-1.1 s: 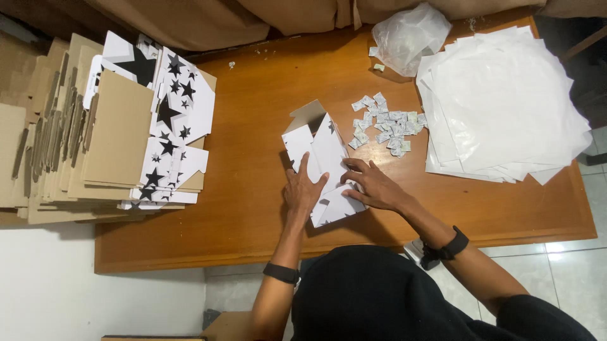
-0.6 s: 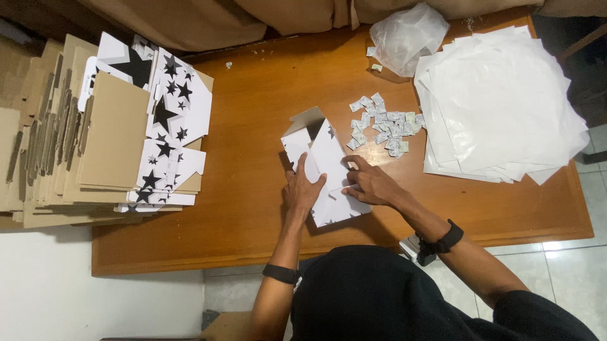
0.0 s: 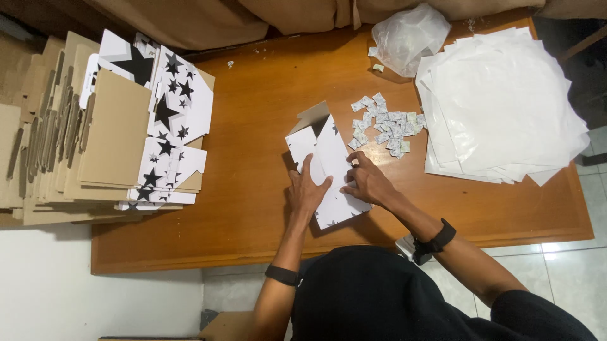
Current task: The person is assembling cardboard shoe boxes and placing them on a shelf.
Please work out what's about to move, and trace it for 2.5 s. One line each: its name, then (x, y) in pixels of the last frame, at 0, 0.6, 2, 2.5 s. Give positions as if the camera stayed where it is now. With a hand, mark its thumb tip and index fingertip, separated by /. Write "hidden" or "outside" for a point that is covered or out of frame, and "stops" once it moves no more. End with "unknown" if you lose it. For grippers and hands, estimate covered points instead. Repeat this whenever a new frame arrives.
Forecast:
right hand: (343, 192)/(351, 184) (332, 151)/(340, 121) (337, 148)/(320, 144) (336, 153)/(337, 128)

